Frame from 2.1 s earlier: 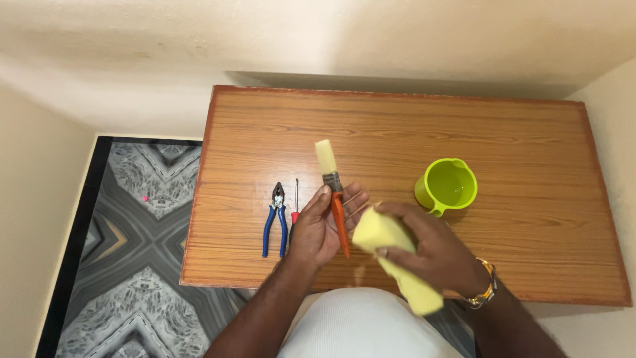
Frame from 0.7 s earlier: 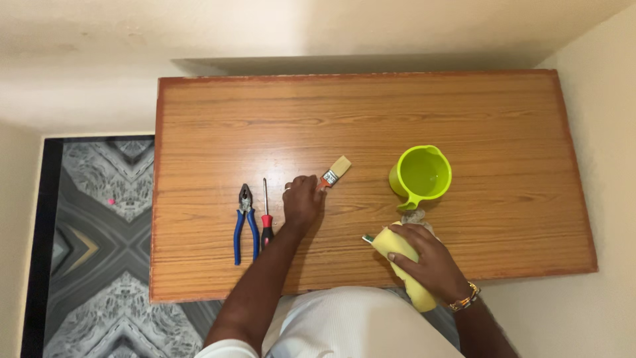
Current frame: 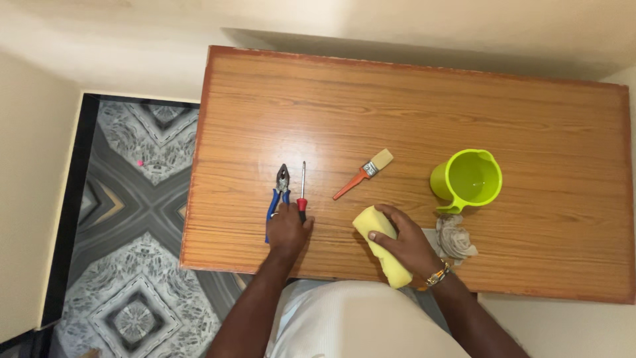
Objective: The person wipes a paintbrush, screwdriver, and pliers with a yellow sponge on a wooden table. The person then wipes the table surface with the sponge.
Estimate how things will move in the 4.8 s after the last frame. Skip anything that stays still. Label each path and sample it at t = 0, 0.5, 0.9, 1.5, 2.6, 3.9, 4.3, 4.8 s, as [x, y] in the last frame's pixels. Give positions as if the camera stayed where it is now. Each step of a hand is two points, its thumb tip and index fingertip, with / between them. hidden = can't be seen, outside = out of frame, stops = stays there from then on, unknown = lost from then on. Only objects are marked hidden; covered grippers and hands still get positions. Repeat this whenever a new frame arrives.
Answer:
yellow sponge: [383, 247] [353, 235] [321, 231] [348, 205] [403, 228] [429, 273] [410, 270] [407, 277]
red and black screwdriver: [302, 202] [317, 202] [330, 193] [332, 201] [387, 215] [399, 240] [393, 219] [396, 220]
left hand: [312, 220]/[295, 210] [303, 207]/[318, 214] [296, 186]/[329, 203] [326, 200]/[338, 203] [369, 222]/[367, 208] [386, 242]/[380, 227] [374, 228]/[375, 213] [374, 230]/[378, 215]
right hand: [370, 234]/[377, 208] [348, 227]/[357, 196] [323, 231]/[314, 205] [345, 206]/[342, 179] [398, 222]/[392, 197] [424, 269]/[439, 230] [405, 269]/[403, 236] [406, 276]/[405, 218]

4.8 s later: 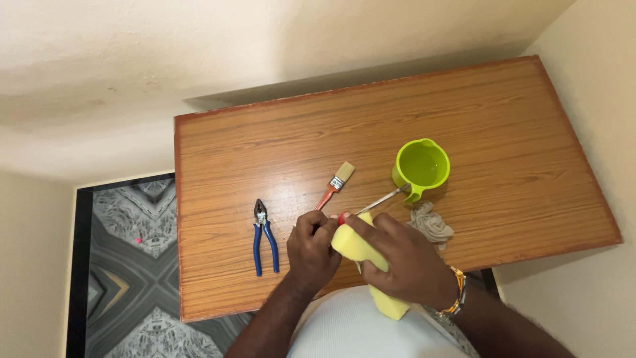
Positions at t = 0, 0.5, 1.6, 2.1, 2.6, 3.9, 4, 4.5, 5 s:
yellow sponge: [368, 264] [381, 272] [399, 260] [388, 226] [370, 239] [376, 188] [351, 222] [375, 261] [369, 186]
red and black screwdriver: [346, 218] [341, 215] [337, 203] [332, 209] [344, 225] [337, 214] [337, 217] [326, 206] [336, 212]
left hand: [339, 234]/[336, 220] [338, 222]/[330, 216] [337, 213]/[325, 201] [334, 220]/[322, 209] [347, 235]/[337, 221] [340, 227]/[331, 220] [338, 231]/[330, 221] [332, 217]/[317, 208] [338, 224]/[329, 215]
right hand: [368, 264]/[351, 213] [371, 271]/[348, 210] [385, 254]/[362, 205] [378, 216]/[382, 179] [357, 218]/[347, 206] [375, 205]/[376, 173] [354, 240]/[342, 208] [364, 255]/[351, 222] [372, 204]/[367, 176]

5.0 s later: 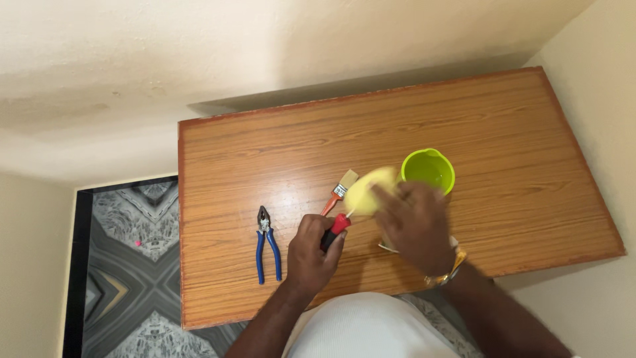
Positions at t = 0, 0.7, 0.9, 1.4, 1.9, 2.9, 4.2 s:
yellow sponge: [376, 197] [375, 202] [360, 199] [349, 213] [379, 190] [384, 220] [418, 240]
red and black screwdriver: [342, 222] [343, 231] [346, 235] [335, 234] [329, 233] [335, 241] [349, 222]
left hand: [343, 234]/[334, 225] [337, 240]/[349, 234] [337, 242]/[354, 244] [336, 243]/[333, 233] [327, 247]/[324, 229] [329, 249]/[338, 243] [351, 232]/[345, 222]
right hand: [378, 215]/[374, 187] [380, 214]/[388, 179] [364, 213]/[351, 190] [359, 230]/[341, 208] [383, 206]/[377, 176] [390, 194]/[371, 193] [413, 239]/[420, 208]

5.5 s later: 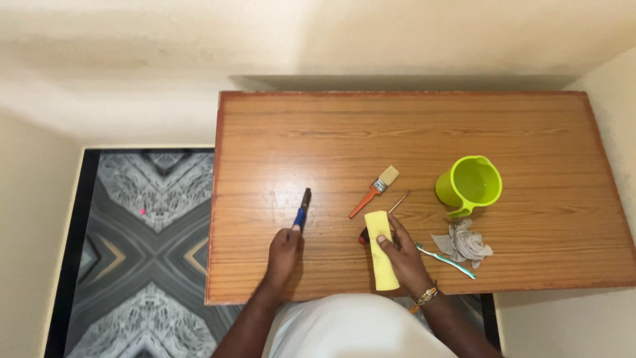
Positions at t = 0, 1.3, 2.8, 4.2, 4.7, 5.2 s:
yellow sponge: [382, 251] [446, 196] [431, 196] [387, 234] [355, 233] [332, 220]
blue-handled pliers: [300, 218] [398, 249] [407, 235] [368, 201] [306, 232] [344, 234]
left hand: [297, 229]/[301, 243] [359, 250]/[389, 243] [396, 268]/[385, 255] [346, 197]/[371, 185] [300, 230]/[304, 224] [337, 233]/[343, 227]
right hand: [378, 238]/[385, 213] [428, 211]/[438, 177] [428, 219]/[422, 186] [388, 255]/[373, 235] [343, 228]/[350, 198] [347, 244]/[338, 238]

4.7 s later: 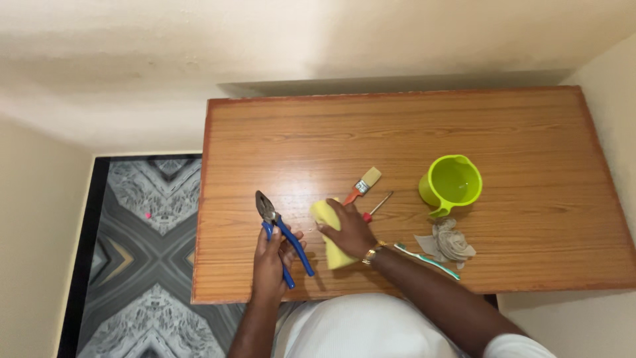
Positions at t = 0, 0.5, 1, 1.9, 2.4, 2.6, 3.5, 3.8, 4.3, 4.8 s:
yellow sponge: [333, 234] [312, 221] [312, 213] [354, 237] [348, 213] [343, 214] [331, 240] [334, 233] [353, 235] [365, 235]
blue-handled pliers: [278, 231] [321, 234] [390, 235] [376, 200] [374, 199] [370, 202] [371, 200] [384, 199] [379, 201] [376, 196]
left hand: [276, 229]/[283, 224] [316, 234]/[324, 228] [326, 231]/[309, 197] [350, 257]/[345, 213] [344, 237]/[370, 208] [339, 241]/[364, 211] [326, 266]/[351, 243] [332, 257]/[340, 215] [358, 233]/[365, 211] [368, 228]/[366, 201]
right hand: [320, 229]/[330, 200] [322, 244]/[315, 238] [402, 238]/[391, 226] [386, 201]/[367, 190] [391, 190]/[369, 192] [385, 194]/[366, 201] [388, 189]/[357, 194] [397, 186]/[375, 179] [393, 189]/[369, 180] [387, 193]/[369, 179]

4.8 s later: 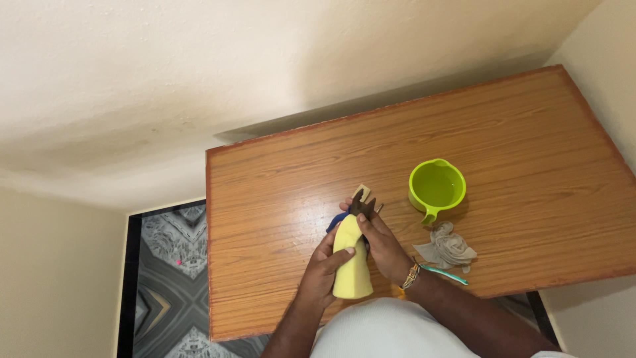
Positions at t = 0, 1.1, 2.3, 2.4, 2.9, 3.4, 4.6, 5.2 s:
yellow sponge: [351, 258] [345, 258] [345, 267] [347, 263] [309, 274] [308, 262] [311, 239] [306, 243]
blue-handled pliers: [355, 219] [350, 222] [348, 228] [357, 214] [366, 211] [366, 232] [350, 256] [355, 251]
left hand: [352, 251]/[350, 224] [349, 259]/[340, 241] [351, 271]/[353, 237] [353, 276]/[354, 242] [316, 272]/[311, 235] [316, 253]/[301, 217] [319, 256]/[323, 222] [316, 263]/[310, 228]
right hand: [362, 214]/[347, 203] [362, 222]/[345, 215] [362, 215]/[345, 206] [374, 201]/[357, 194] [377, 194]/[363, 188] [365, 231]/[354, 209] [353, 269]/[342, 218] [355, 265]/[339, 220]

